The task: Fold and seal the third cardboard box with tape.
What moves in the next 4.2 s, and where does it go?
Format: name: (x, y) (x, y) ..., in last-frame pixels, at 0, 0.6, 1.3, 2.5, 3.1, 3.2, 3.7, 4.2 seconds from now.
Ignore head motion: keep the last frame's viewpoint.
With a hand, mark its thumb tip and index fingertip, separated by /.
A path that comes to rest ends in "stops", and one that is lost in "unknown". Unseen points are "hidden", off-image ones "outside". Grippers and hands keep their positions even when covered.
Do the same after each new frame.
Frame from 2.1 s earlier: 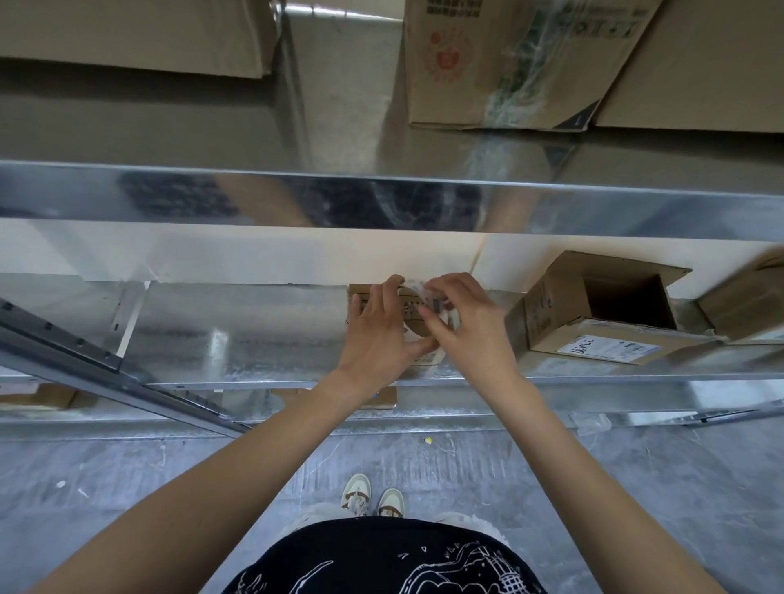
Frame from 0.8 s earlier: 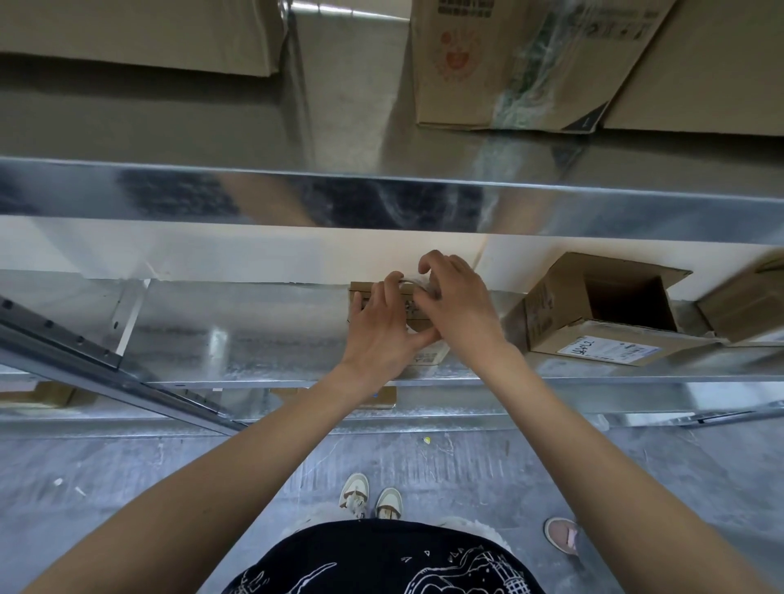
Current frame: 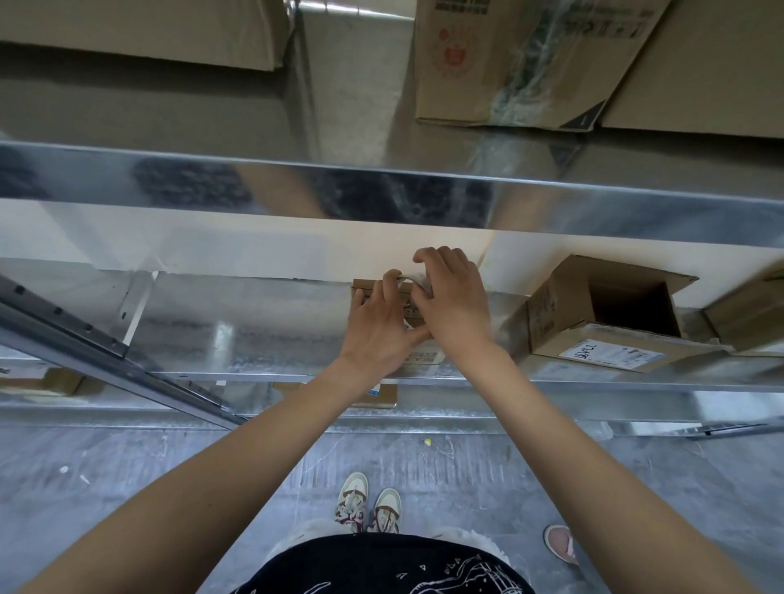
roll of clear tape: (416, 296) (417, 298) (417, 296) (419, 300) (411, 310) (410, 307) (403, 301) (425, 280)
left hand: (446, 318)/(402, 281) (446, 321)/(407, 287) (446, 319)/(405, 290) (441, 313)/(402, 281) (430, 312)/(402, 287) (429, 310)/(402, 277) (414, 295)/(400, 248) (417, 309)/(403, 279)
right hand: (420, 282)/(416, 262) (422, 277)/(428, 268) (421, 277)/(422, 263) (428, 278)/(419, 279) (421, 277)/(421, 283) (425, 275)/(421, 280) (404, 287)/(416, 250) (455, 272)/(445, 271)

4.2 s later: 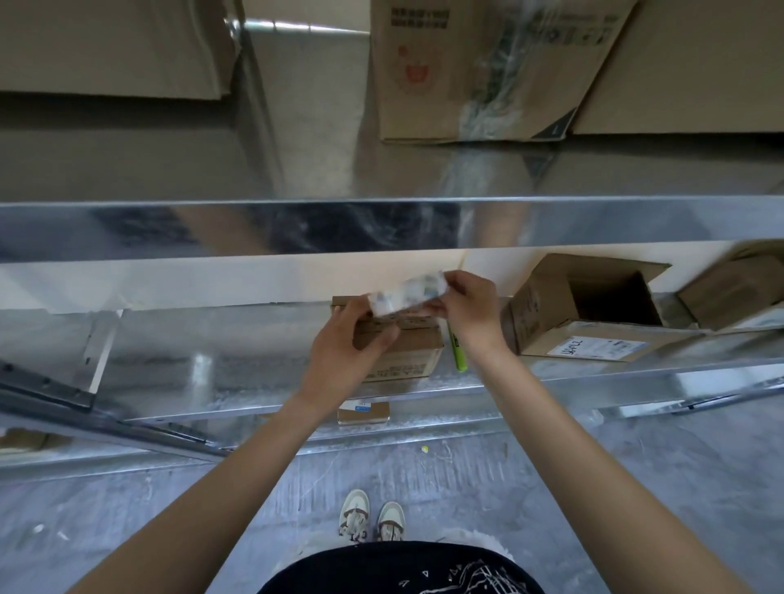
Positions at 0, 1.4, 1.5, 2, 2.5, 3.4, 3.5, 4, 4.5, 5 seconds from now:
small brown cardboard box: (394, 340) (399, 344) (398, 345) (395, 346) (394, 346) (392, 349) (391, 348) (386, 342) (381, 341) (378, 337)
roll of clear tape: (407, 295) (389, 312) (391, 314) (393, 314) (395, 314) (397, 311) (395, 312) (335, 317) (309, 325) (314, 331)
left hand: (402, 327)/(384, 296) (361, 311)/(370, 286) (362, 311)/(372, 295) (365, 312)/(375, 296) (366, 314)/(374, 295) (372, 318)/(371, 315) (370, 314)/(368, 314) (314, 333)/(331, 278) (255, 358)/(304, 293) (266, 367)/(308, 300)
right hand: (437, 284)/(426, 283) (447, 315)/(446, 322) (445, 316)/(445, 322) (435, 329)/(435, 332) (432, 331)/(422, 332) (394, 348)/(425, 316) (393, 348)/(425, 313) (394, 352)/(423, 310) (393, 353)/(424, 310) (363, 360)/(419, 322)

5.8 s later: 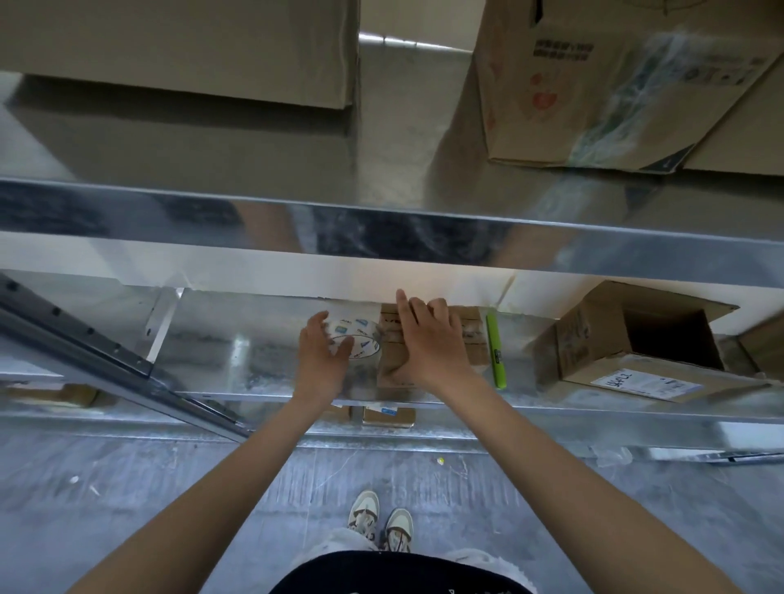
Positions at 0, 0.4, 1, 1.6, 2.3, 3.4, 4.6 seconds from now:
small brown cardboard box: (429, 345) (384, 329) (408, 345) (415, 348) (419, 342) (432, 344) (470, 343)
roll of clear tape: (352, 338) (346, 307) (370, 297) (400, 301) (343, 317) (368, 359) (395, 345)
left hand: (348, 338)/(330, 313) (357, 313)/(360, 320) (344, 295)/(341, 292) (376, 299)/(369, 296) (317, 314)/(322, 308) (338, 375)/(346, 350) (404, 333)/(406, 326)
right hand: (383, 368)/(401, 284) (356, 359)/(400, 292) (412, 370)/(438, 307) (388, 355)/(440, 306) (394, 353)/(443, 306) (409, 350)/(430, 284) (485, 341)/(497, 291)

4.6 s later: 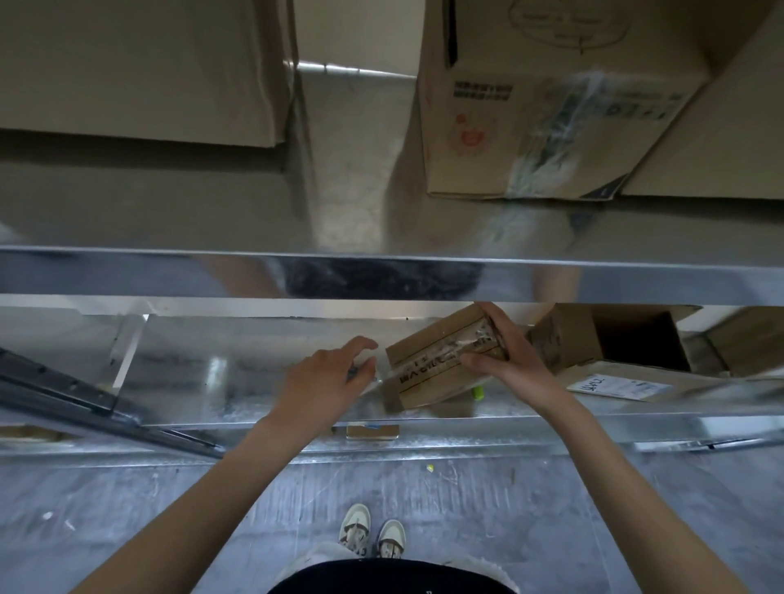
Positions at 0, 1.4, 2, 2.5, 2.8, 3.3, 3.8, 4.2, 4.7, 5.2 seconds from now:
small brown cardboard box: (441, 359) (397, 366) (397, 366) (369, 368) (355, 370) (394, 363) (419, 355) stops
roll of clear tape: (365, 366) hidden hidden (306, 394) (278, 378) (303, 373) (355, 386) (371, 390) (366, 407) (378, 422)
left hand: (373, 354)/(376, 346) (337, 359)/(337, 368) (339, 361)/(331, 382) (293, 379)/(286, 411) (275, 356)/(281, 368) (306, 354)/(311, 364) (354, 358)/(379, 326) (368, 363)/(385, 329) (368, 398)/(377, 429) (386, 399)/(366, 357)
right hand: (456, 357)/(466, 305) (428, 335)/(423, 310) (362, 404)/(345, 327) (366, 397)/(368, 324) (366, 407)/(373, 320) (406, 404)/(410, 318) (445, 396)/(419, 323) (367, 363)/(399, 311) (376, 371)/(402, 305) (383, 370)/(403, 304)

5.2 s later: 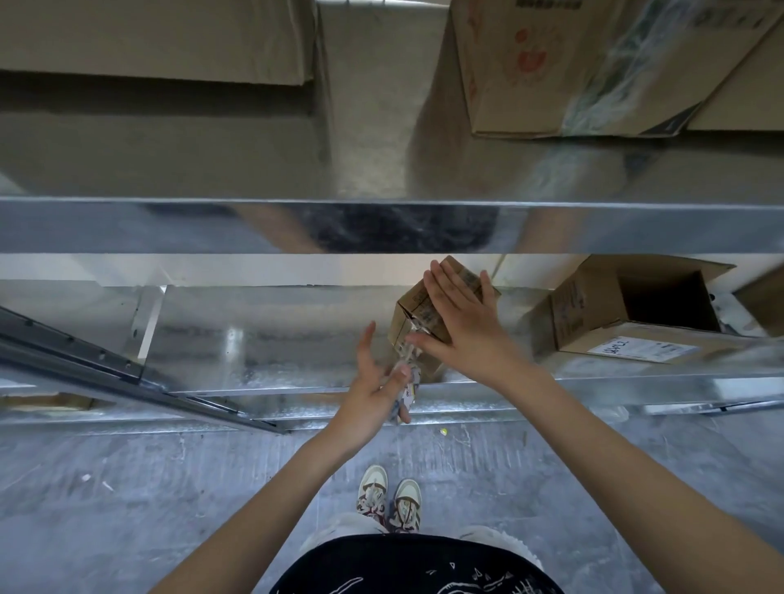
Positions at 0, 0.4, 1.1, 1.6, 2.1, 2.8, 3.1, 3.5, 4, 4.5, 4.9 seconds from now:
roll of clear tape: (403, 386) (415, 387) (407, 397) (403, 397) (399, 397) (390, 399) (386, 399) (383, 389) (333, 335) (307, 312) (307, 317)
green utility knife: (488, 314) (488, 314) (488, 314) (514, 331) (470, 385) (452, 363) (440, 356) (459, 372) (540, 349) (506, 325) (510, 334)
left hand: (410, 363)/(389, 322) (422, 357)/(412, 304) (424, 361)/(418, 303) (428, 365)/(422, 303) (424, 369)/(419, 304) (421, 371)/(421, 302) (419, 366)/(423, 301) (414, 373)/(424, 299) (349, 340)/(330, 282) (333, 334)/(329, 305) (414, 320)/(420, 292)
right hand: (408, 334)/(424, 268) (416, 326)/(425, 270) (499, 316)/(515, 313) (525, 355)/(516, 360) (483, 410)/(482, 422) (463, 393)/(475, 388) (456, 351)/(454, 353) (475, 368)/(471, 365) (551, 367)/(549, 367) (516, 348)/(520, 339) (438, 363)/(497, 282)

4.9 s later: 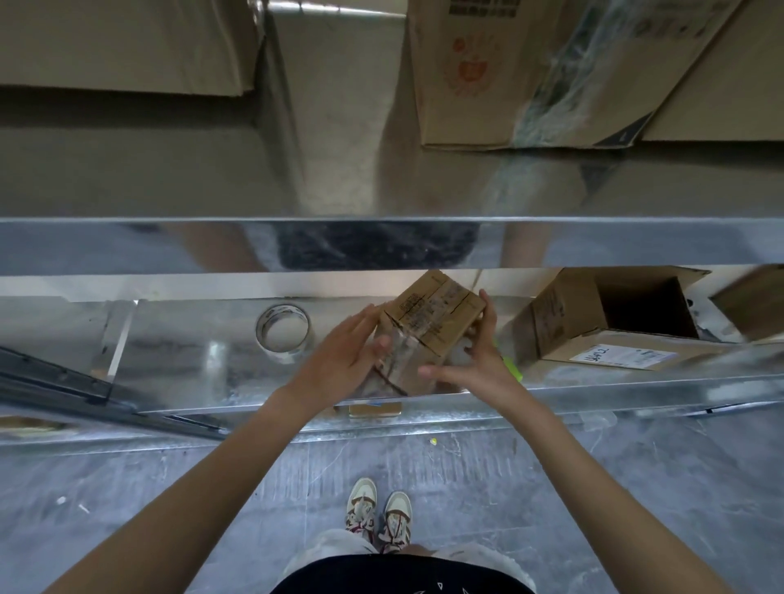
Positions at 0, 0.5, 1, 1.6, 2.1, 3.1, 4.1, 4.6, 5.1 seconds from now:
small brown cardboard box: (429, 328) (399, 362) (396, 361) (393, 364) (396, 362) (397, 363) (495, 543) (466, 441) (434, 386)
left hand: (390, 332)/(396, 303) (405, 334)/(402, 308) (406, 331)/(404, 303) (397, 330)/(395, 302) (398, 328)/(398, 307) (364, 320)/(402, 336) (456, 526)/(474, 515) (440, 427)/(458, 429) (421, 383)/(420, 366)
right hand: (415, 376)/(475, 292) (415, 328)/(413, 335) (405, 322)/(405, 287) (397, 350)/(398, 315) (410, 301)/(407, 318) (401, 340)/(432, 324) (523, 514)/(490, 502) (486, 425)/(466, 424) (448, 375)/(439, 367)

